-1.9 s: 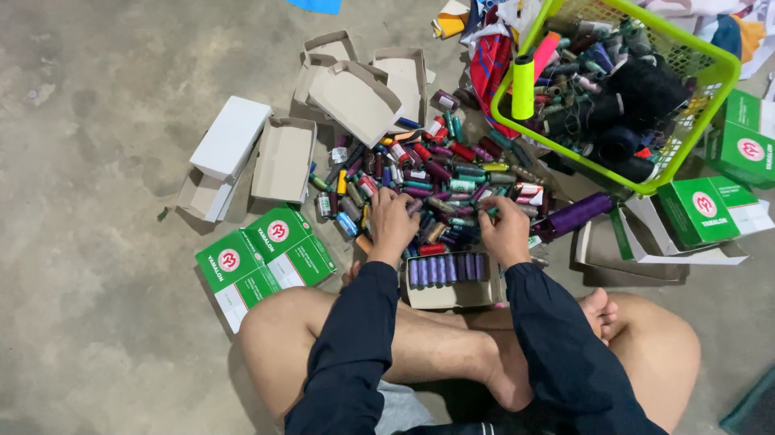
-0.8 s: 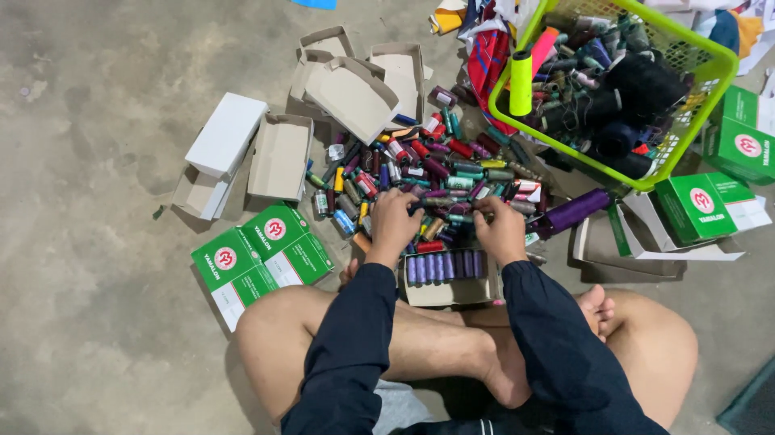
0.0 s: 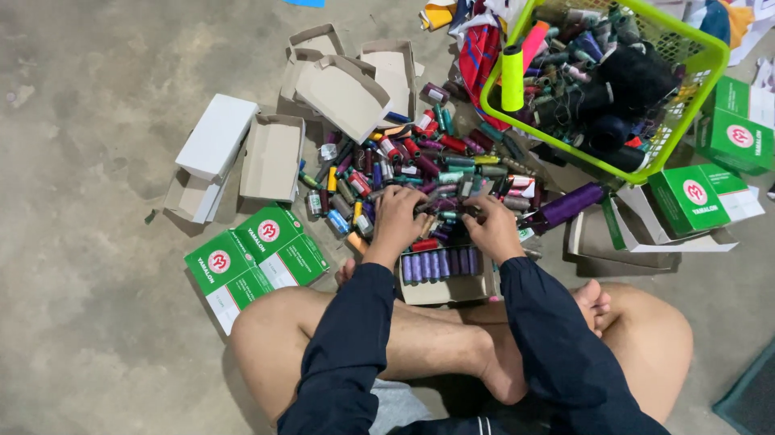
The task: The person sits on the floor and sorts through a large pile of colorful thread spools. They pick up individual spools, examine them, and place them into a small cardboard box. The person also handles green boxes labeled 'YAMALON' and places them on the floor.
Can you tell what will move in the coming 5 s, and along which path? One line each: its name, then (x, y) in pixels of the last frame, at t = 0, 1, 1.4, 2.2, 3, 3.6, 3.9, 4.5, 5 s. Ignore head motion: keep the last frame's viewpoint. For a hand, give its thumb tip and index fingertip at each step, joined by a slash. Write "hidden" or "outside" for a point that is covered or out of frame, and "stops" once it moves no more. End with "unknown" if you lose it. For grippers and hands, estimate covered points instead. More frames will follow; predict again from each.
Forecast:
dark purple thread spool: (443, 205) (445, 191) (450, 195) (456, 200) (480, 252) (482, 258) stops
left hand: (423, 218)/(426, 203) (446, 204)/(442, 187) (436, 199)/(436, 188) (444, 203)/(443, 200) (430, 198)/(432, 196) (431, 199)/(435, 197) (430, 199)/(434, 198) (430, 200)/(433, 198) (423, 201)/(427, 191)
right hand: (467, 218)/(463, 203) (457, 212)/(464, 197) (484, 203)/(480, 186) (479, 216)/(481, 173) (478, 249)/(481, 243) (480, 258)/(488, 253) (475, 231)/(476, 223) (476, 211)/(479, 194) (469, 211)/(474, 195)

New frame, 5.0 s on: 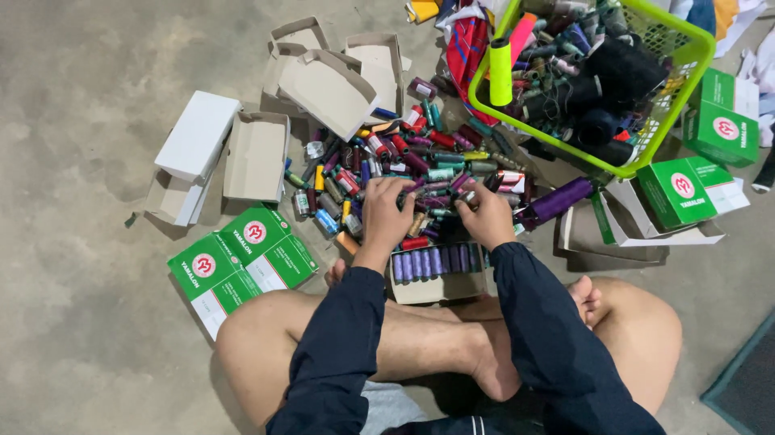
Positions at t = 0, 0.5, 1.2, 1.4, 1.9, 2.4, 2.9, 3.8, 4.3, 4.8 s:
left hand: (410, 196)/(414, 186) (420, 214)/(421, 195) (395, 198)/(389, 180) (399, 211)/(392, 183) (394, 208)/(388, 193) (381, 189)/(376, 175) (389, 188)/(390, 179) (409, 208)/(431, 201) (407, 179)/(419, 150) (409, 180)/(414, 161)
right hand: (457, 206)/(462, 189) (450, 212)/(451, 201) (443, 210)/(444, 177) (439, 211)/(435, 180) (434, 210)/(433, 195) (442, 202)/(444, 191) (461, 188)/(465, 183) (473, 179)/(487, 148) (468, 189)/(467, 172) (476, 188)/(471, 166)

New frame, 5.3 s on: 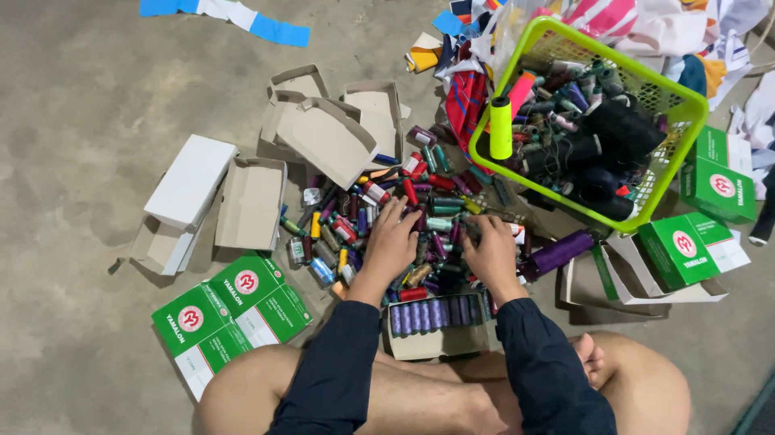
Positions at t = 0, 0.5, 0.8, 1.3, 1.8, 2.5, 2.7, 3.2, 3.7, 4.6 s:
cardboard tray of purple spools: (437, 325) (437, 325) (437, 325) (437, 325) (437, 325) (437, 325) (437, 325) (437, 325) (434, 338) (443, 379)
empty cardboard tray: (327, 141) (327, 141) (327, 140) (370, 140) (425, 161) stops
left hand: (415, 235)/(419, 214) (421, 231)/(431, 218) (374, 203)/(340, 172) (394, 212)/(389, 191) (406, 223)/(407, 197) (393, 212)/(395, 204) (413, 238)/(420, 229) (419, 386)/(421, 369) (410, 413)/(406, 392) (445, 422)/(449, 406)
right hand: (465, 238)/(468, 221) (464, 237)/(468, 222) (464, 240)/(467, 223) (465, 240)/(467, 224) (466, 239)/(468, 224) (464, 241)/(465, 226) (459, 253)/(462, 230) (462, 408)/(460, 386) (465, 393)/(470, 368) (475, 423)/(475, 392)

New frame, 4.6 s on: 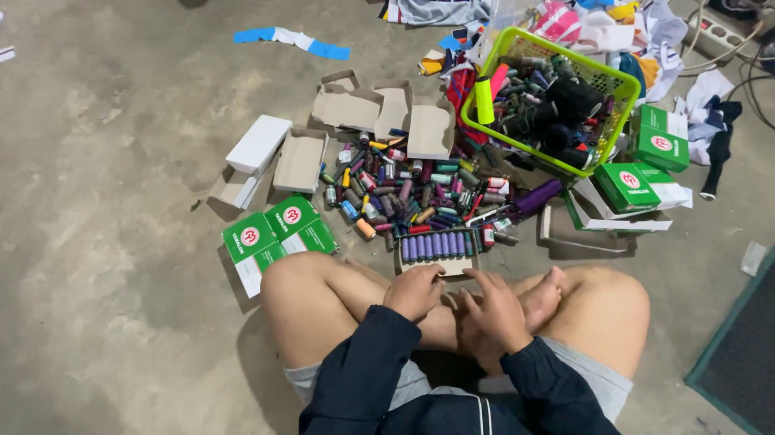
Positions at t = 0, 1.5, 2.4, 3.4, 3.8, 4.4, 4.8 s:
green YAMALON box lid: (642, 186) (642, 186) (642, 186) (642, 186) (642, 186) (648, 176) (483, 195)
left hand: (439, 283)/(443, 275) (394, 241)/(393, 240) (411, 208)/(408, 223) (594, 206)/(582, 174) (632, 205)/(637, 159) (616, 185)/(620, 161) (450, 210)/(448, 191)
right hand: (463, 292)/(463, 270) (477, 256)/(470, 246) (482, 227)/(487, 238) (607, 226)/(575, 208) (627, 251)/(605, 238) (630, 250)/(606, 239) (592, 239)/(594, 224)

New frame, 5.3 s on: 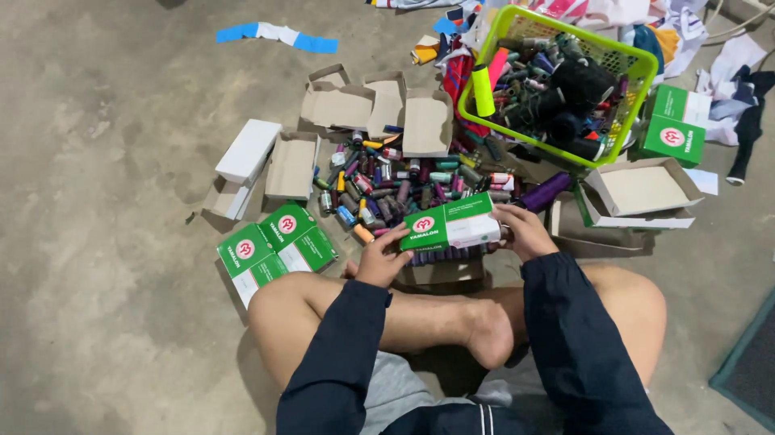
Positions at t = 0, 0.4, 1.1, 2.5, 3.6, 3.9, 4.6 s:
green YAMALON box lid: (449, 222) (445, 226) (442, 250) (448, 267) stops
left hand: (413, 255)/(411, 231) (404, 243)/(396, 223) (408, 278)/(402, 270) (407, 276)/(398, 263) (412, 267)/(398, 240) stops
right hand: (489, 212)/(489, 206) (485, 234)/(486, 217) (469, 253)/(488, 239) (477, 270)/(493, 259) (472, 263)/(477, 227) (475, 264)/(479, 235) (469, 258)/(473, 237)

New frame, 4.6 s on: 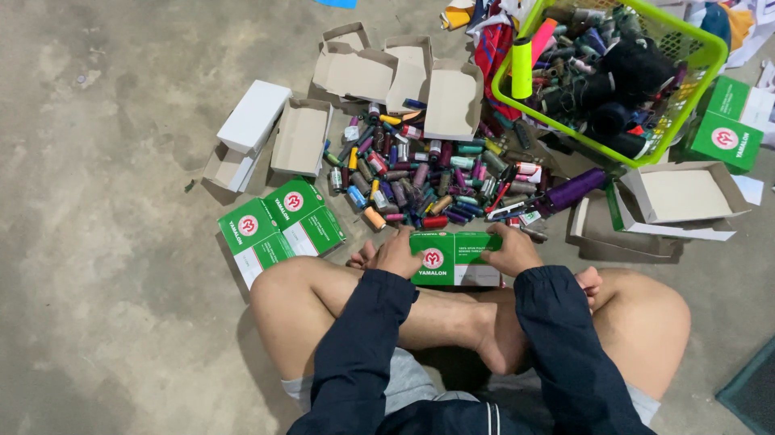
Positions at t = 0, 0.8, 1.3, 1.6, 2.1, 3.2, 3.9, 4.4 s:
green YAMALON box lid: (455, 259) (456, 260) (455, 256) (453, 251) (450, 252) (445, 205) (445, 189) (437, 210)
left hand: (421, 256)/(413, 234) (420, 250)/(417, 233) (431, 255)/(429, 229) (456, 248)/(460, 222) (474, 235)/(468, 225) (408, 202)/(403, 198) (399, 204)/(398, 198) (417, 255)/(385, 223)
right hand: (481, 254)/(487, 232) (483, 247)/(490, 232) (484, 246)/(487, 225) (483, 244)/(487, 224) (487, 239)/(486, 221) (478, 214)/(481, 205) (493, 205)/(496, 194) (470, 213)/(478, 197)

